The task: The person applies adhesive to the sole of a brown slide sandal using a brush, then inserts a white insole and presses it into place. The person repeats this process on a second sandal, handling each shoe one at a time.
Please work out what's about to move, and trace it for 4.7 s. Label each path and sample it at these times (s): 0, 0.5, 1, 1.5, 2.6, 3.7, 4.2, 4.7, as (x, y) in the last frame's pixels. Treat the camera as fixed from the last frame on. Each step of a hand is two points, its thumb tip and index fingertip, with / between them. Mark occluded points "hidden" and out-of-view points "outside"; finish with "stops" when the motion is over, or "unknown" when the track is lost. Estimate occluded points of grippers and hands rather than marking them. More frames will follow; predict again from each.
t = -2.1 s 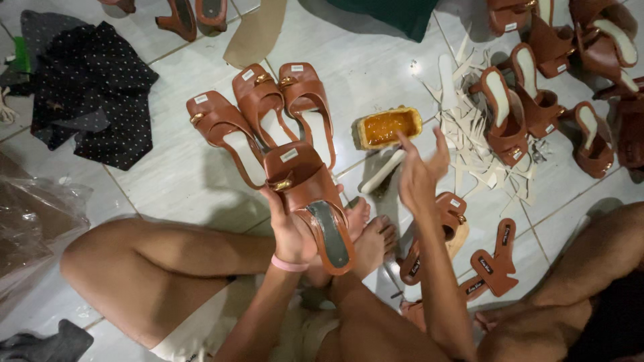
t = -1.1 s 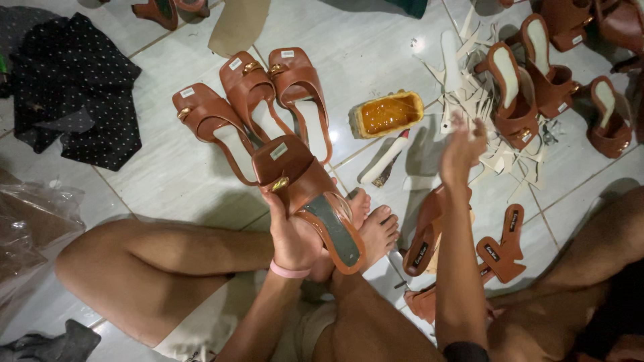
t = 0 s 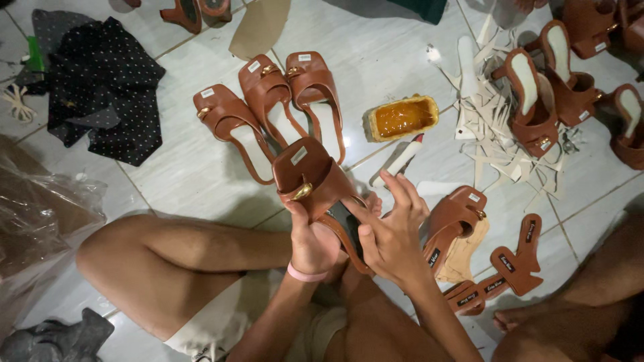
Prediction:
brown slide sandal with gold buckle and exposed grey footbed: (324, 197) (322, 196) (318, 195) (308, 192) (309, 194) (315, 213) (326, 215) (322, 200)
left hand: (285, 202)/(327, 174) (286, 199)/(300, 167) (281, 198)/(289, 162) (270, 199)/(282, 162) (273, 194)/(293, 162) (262, 202)/(311, 177) (276, 204)/(333, 183) (270, 194)/(329, 168)
right hand: (362, 222)/(348, 202) (353, 218)/(341, 195) (350, 220)/(340, 197) (353, 252)/(341, 221) (346, 233)/(338, 203) (421, 123)/(415, 113) (444, 123)/(431, 113) (546, 150)/(538, 119)

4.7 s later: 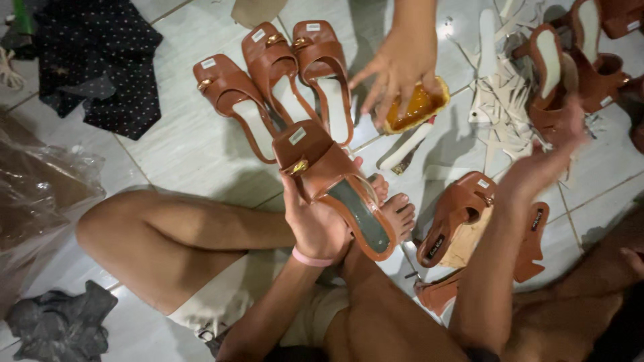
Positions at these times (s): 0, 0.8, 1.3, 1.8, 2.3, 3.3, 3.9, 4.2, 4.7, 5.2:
brown slide sandal with gold buckle and exposed grey footbed: (332, 185) (322, 184) (324, 185) (323, 184) (321, 183) (326, 188) (327, 184) (323, 181) (322, 183) (321, 176)
left hand: (277, 177)/(341, 150) (281, 191)/(315, 151) (285, 192)/(318, 151) (281, 191)/(318, 152) (280, 192)/(321, 153) (286, 198)/(314, 156) (286, 196)/(326, 156) (284, 191)/(317, 153) (282, 195)/(324, 156) (281, 185)/(324, 153)
right hand: (577, 139)/(569, 104) (367, 211)/(347, 186) (363, 218)/(343, 200) (358, 214)/(342, 196) (361, 212)/(345, 190) (359, 214)/(346, 199) (362, 222)/(347, 198) (371, 226)/(352, 204) (371, 226)/(346, 205) (345, 229)/(338, 193)

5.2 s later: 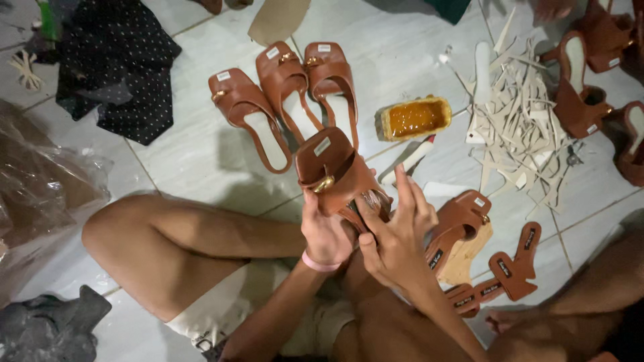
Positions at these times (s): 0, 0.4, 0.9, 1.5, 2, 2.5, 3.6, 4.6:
brown slide sandal with gold buckle and exposed grey footbed: (340, 183) (340, 181) (339, 183) (346, 185) (341, 185) (344, 203) (337, 173) (332, 177)
left hand: (303, 190)/(342, 162) (305, 186)/(338, 159) (305, 188)/(336, 157) (312, 191)/(341, 161) (292, 175)/(357, 164) (312, 184)/(381, 190) (301, 167)/(362, 178) (296, 176)/(351, 175)
right hand: (364, 232)/(355, 199) (360, 228)/(348, 199) (370, 217)/(357, 199) (375, 214)/(360, 201) (454, 203)/(426, 187) (430, 121)/(425, 118) (370, 238)/(352, 211) (430, 119)/(428, 112)

